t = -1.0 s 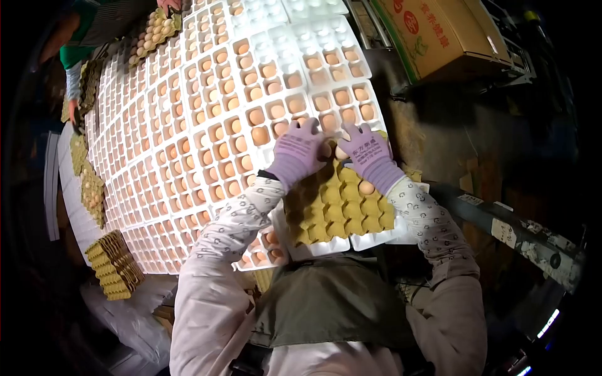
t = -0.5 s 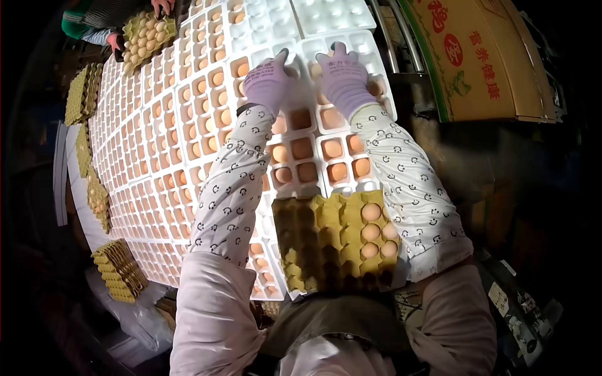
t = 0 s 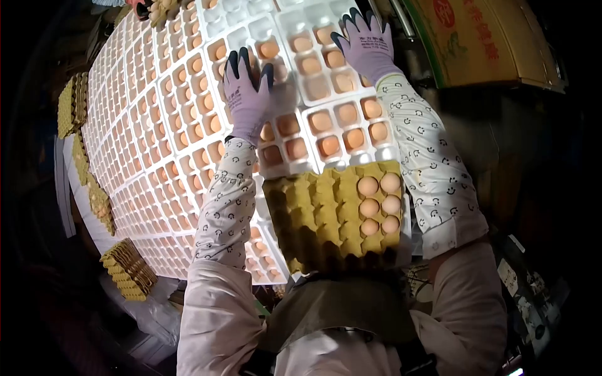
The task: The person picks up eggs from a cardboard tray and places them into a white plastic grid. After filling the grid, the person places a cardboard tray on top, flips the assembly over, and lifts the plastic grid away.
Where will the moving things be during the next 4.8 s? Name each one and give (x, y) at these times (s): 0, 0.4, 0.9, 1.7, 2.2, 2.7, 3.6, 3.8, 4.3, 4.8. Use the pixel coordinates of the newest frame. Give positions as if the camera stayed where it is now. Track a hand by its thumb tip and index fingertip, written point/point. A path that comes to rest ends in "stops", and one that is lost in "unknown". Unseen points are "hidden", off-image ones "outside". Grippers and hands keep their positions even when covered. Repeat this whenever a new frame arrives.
yellow cardboard egg tray: (335, 218) (335, 218) (335, 218) (335, 218) (335, 218) (334, 219) (218, 245) (148, 247) (166, 303) (149, 320)
handful of brown eggs: (369, 207) (369, 207) (369, 200) (240, 187) (239, 216) hidden hidden hidden hidden hidden
handful of brown eggs: (391, 204) (391, 204) (393, 198) (358, 181) (272, 224) (292, 255) (297, 258) (287, 244) stops
left hand: (269, 75)/(247, 51) (364, 252)/(372, 231) (375, 230)/(377, 205) (248, 201)/(235, 185) (236, 231)/(227, 211) (277, 263)/(266, 245) (179, 289)/(169, 282) (159, 290)/(157, 283) (191, 336)/(185, 325) (175, 342)/(166, 334)
right hand: (335, 33)/(346, 11) (394, 232)/(399, 213) (398, 226)/(404, 211) (352, 206)/(358, 177) (269, 250)/(262, 230) (276, 274)/(270, 256) (293, 273)/(296, 260) (287, 261)/(288, 246) (248, 234)/(243, 225) (237, 180)/(230, 168)

